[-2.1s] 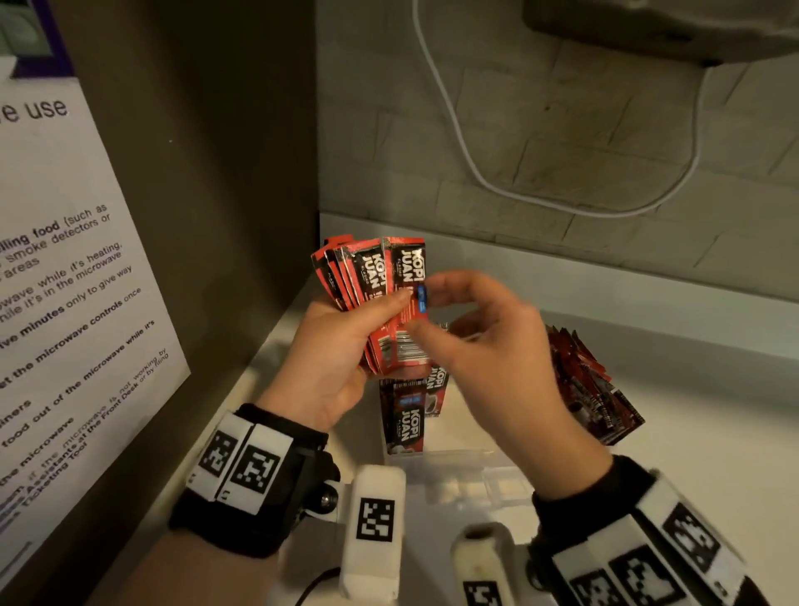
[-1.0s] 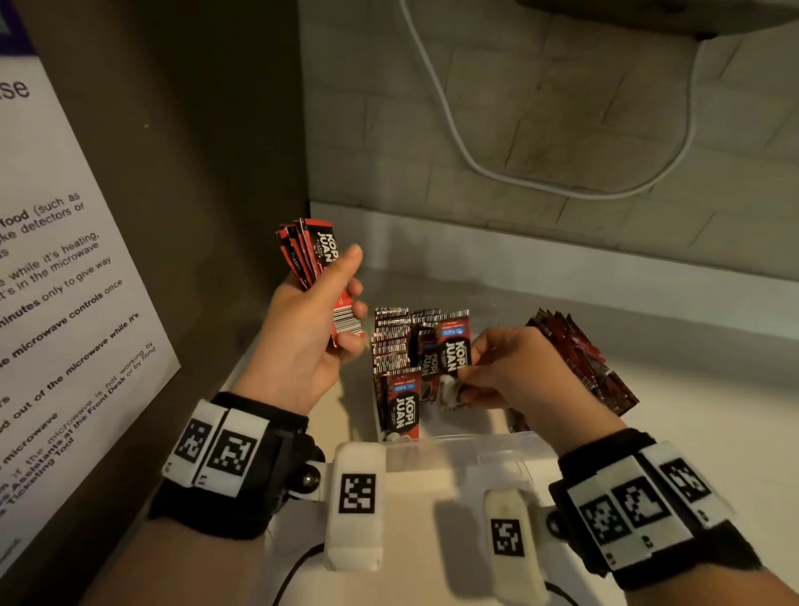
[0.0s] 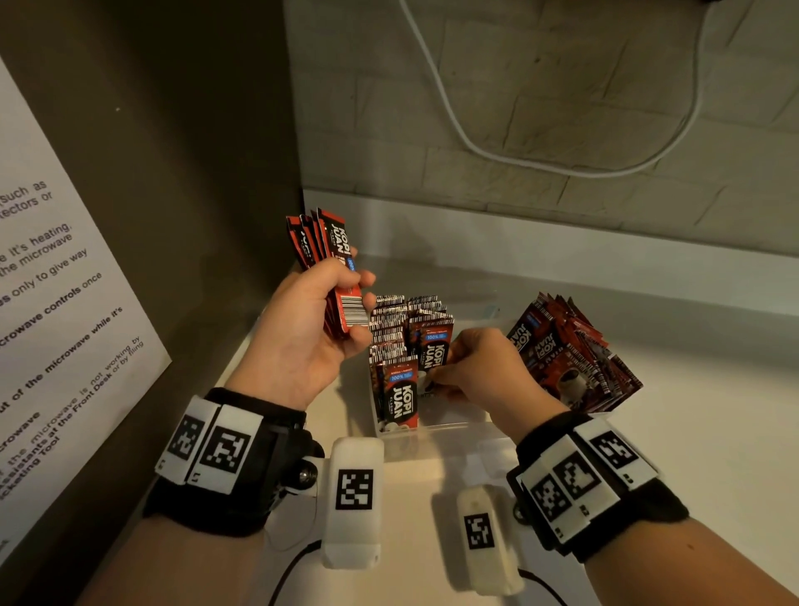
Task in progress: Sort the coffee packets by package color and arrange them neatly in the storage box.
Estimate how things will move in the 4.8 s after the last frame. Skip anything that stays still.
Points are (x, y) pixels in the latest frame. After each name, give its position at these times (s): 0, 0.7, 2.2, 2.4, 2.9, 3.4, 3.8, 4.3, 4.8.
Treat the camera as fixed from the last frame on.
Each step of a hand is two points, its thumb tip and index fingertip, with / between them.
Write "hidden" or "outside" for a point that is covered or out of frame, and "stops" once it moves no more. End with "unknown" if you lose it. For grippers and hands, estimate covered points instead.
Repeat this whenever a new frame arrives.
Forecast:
bunch of red Kopi Juan coffee packets: (327, 265) (339, 263) (332, 265) (332, 266) (336, 267) (334, 262) (355, 266) (347, 264) (319, 266)
Kopi Juan coffee packet: (342, 269) (371, 262) (438, 358) (434, 359) stops
Kopi Juan coffee packet: hidden hidden hidden hidden hidden (370, 264) (393, 256) (470, 277) (442, 369)
left hand: (356, 273)/(361, 250) (380, 266)/(382, 252) (366, 246)/(367, 254) (367, 246)/(367, 255) (372, 252)/(372, 254) (382, 268)/(381, 256) (406, 279)/(408, 266) (385, 254)/(381, 260) (344, 241)/(351, 254)
right hand: (428, 376)/(446, 366) (454, 306)/(475, 296) (435, 374)/(454, 364) (432, 372)/(452, 367) (429, 373)/(449, 366) (447, 315)/(469, 297) (395, 279)/(394, 248) (460, 295)/(464, 282) (441, 381)/(455, 378)

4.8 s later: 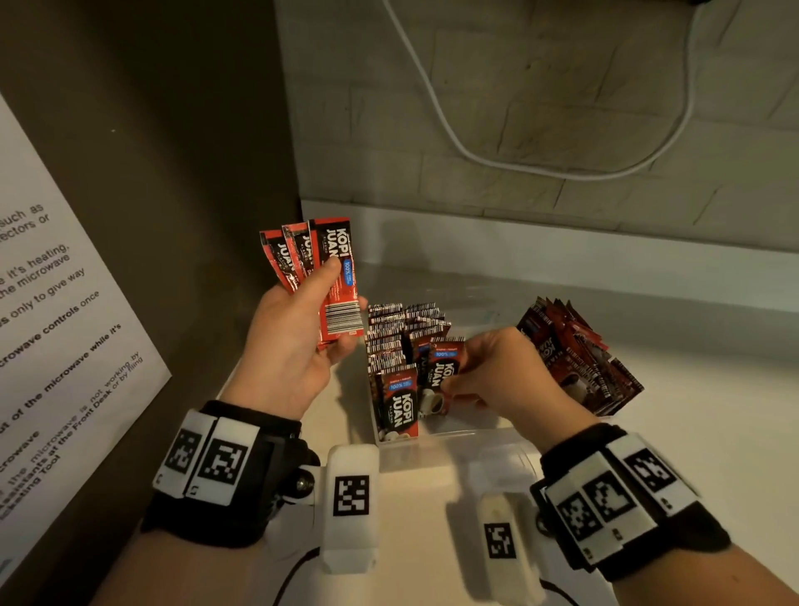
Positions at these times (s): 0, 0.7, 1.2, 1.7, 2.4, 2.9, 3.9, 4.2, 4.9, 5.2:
bunch of red Kopi Juan coffee packets: (315, 277) (326, 275) (347, 272) (386, 280) (318, 278) (327, 282) (350, 276) (379, 271) (308, 284) (316, 284)
Kopi Juan coffee packet: (337, 277) (347, 278) (400, 284) (449, 282) (463, 323) (431, 378) (426, 379) (426, 379) hidden hidden
Kopi Juan coffee packet: hidden hidden hidden hidden hidden hidden (392, 281) (404, 270) (435, 390) (432, 389)
left hand: (339, 252)/(346, 265) (348, 255)/(354, 265) (395, 278)/(393, 275) (435, 301)/(432, 294) (332, 240)/(350, 268) (331, 252)/(354, 271) (385, 258)/(381, 263) (399, 254)/(413, 275) (320, 257)/(324, 264) (328, 256)/(331, 262)
right hand: (440, 389)/(454, 386) (429, 386)/(449, 375) (428, 286)/(448, 281) (443, 273)/(427, 281) (468, 320)/(470, 330) (436, 375)/(450, 374) (409, 290)/(413, 254) (391, 287)/(392, 263) (448, 405)/(454, 395) (426, 399)/(440, 387)

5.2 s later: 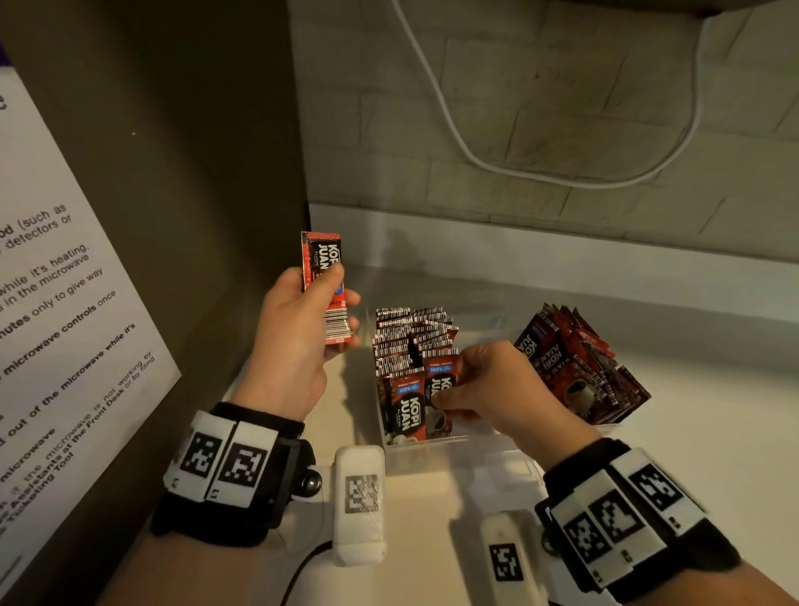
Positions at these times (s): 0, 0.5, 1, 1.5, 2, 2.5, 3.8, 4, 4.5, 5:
bunch of red Kopi Juan coffee packets: (326, 287) (329, 288) (405, 285) (498, 359) (451, 404) (444, 396) (483, 431) stops
left hand: (339, 260)/(342, 265) (326, 254)/(352, 265) (405, 294)/(418, 264) (402, 343)/(369, 282) (402, 420)/(410, 356) (394, 418)/(384, 338) (574, 418)/(527, 300) (561, 403)/(525, 303) (564, 384)/(519, 329) (548, 374)/(530, 343)
right hand: (432, 403)/(447, 392) (429, 403)/(457, 382) (414, 287)/(420, 296) (486, 358)/(480, 338) (439, 412)/(450, 395) (422, 408)/(436, 390) (589, 430)/(554, 291) (582, 423)/(550, 295) (570, 414)/(537, 313) (566, 395)/(545, 309)

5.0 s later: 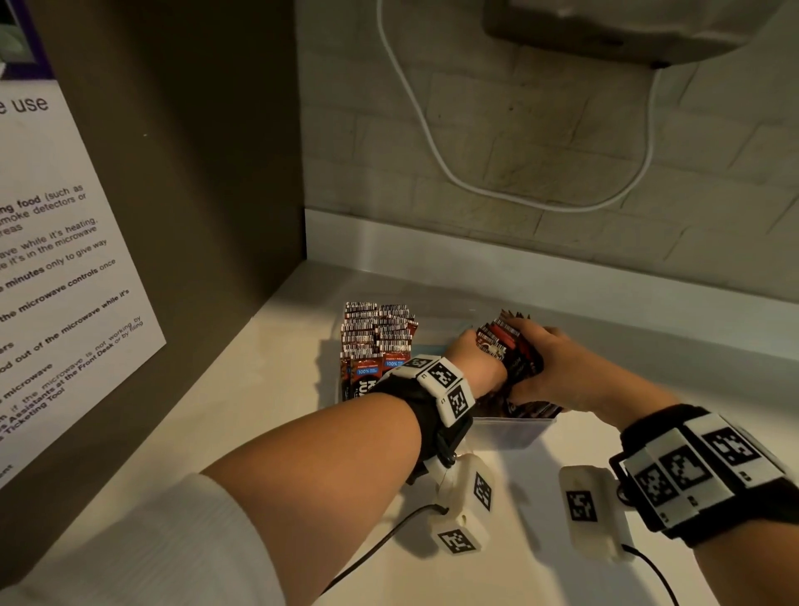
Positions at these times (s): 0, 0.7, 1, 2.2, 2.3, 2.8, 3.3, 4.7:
bunch of red Kopi Juan coffee packets: (497, 345) (476, 321) (459, 292) (358, 318) (344, 313) (357, 315) (326, 335) (358, 302)
Kopi Juan coffee packet: hidden hidden hidden (407, 316) (437, 292) (428, 289) (422, 359) (367, 292)
left hand: (499, 374)/(489, 347) (494, 347)/(492, 325) (485, 271)/(434, 243) (406, 300)/(404, 305) (393, 296)/(386, 307) (403, 348)/(400, 324) (371, 383)/(347, 348) (405, 311)/(401, 303)
right hand: (510, 393)/(501, 315) (521, 320)/(541, 261) (460, 349)/(474, 274) (393, 312)/(402, 298) (419, 295)/(416, 279) (425, 290)/(457, 273) (431, 357)/(435, 357) (391, 279)/(401, 283)

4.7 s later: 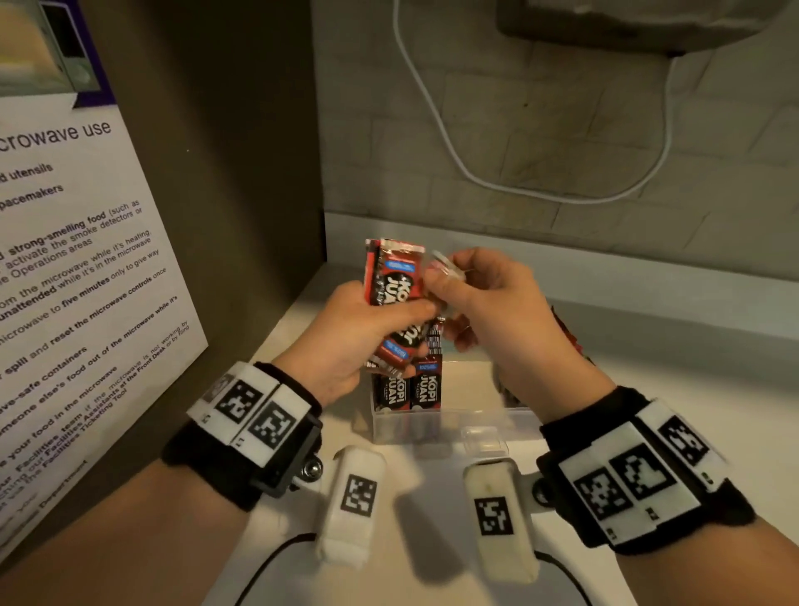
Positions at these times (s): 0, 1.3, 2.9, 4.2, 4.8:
bunch of red Kopi Juan coffee packets: (392, 300) (347, 288) (365, 290) (350, 302) (353, 305)
Kopi Juan coffee packet: (399, 290) (354, 286) (395, 292) (453, 335) (452, 334)
Kopi Juan coffee packet: (416, 322) (460, 330) hidden hidden hidden
left hand: (438, 307)/(432, 299) (395, 293)/(380, 288) (408, 277)/(404, 274) (371, 262)/(381, 288) (374, 265)/(385, 292)
right hand: (424, 277)/(433, 280) (462, 341)/(463, 337) (407, 291)/(413, 294) (453, 350)/(456, 348) (459, 355)/(466, 356)

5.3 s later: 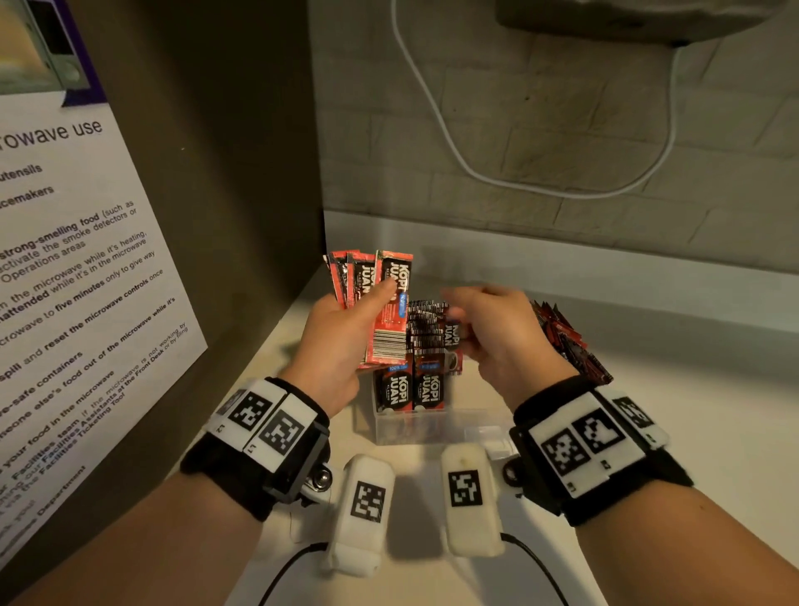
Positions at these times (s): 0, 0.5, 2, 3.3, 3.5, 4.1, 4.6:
bunch of red Kopi Juan coffee packets: (360, 300) (378, 295) (357, 301) (378, 282) (389, 270) (347, 270) (345, 286)
Kopi Juan coffee packet: (392, 307) (416, 295) (456, 333) hidden hidden hidden hidden
Kopi Juan coffee packet: hidden hidden (364, 304) (411, 279) (417, 279) (483, 296) (457, 343)
left hand: (395, 277)/(397, 284) (417, 276)/(414, 282) (381, 267)/(386, 282) (416, 249)/(415, 261) (419, 252)/(425, 257) (357, 238)/(375, 225) (358, 285)/(360, 269)
right hand: (440, 295)/(448, 297) (423, 289)/(412, 292) (453, 340)/(463, 337) (407, 300)/(417, 286) (398, 298)/(412, 285) (488, 303)/(485, 304) (474, 350)/(466, 343)

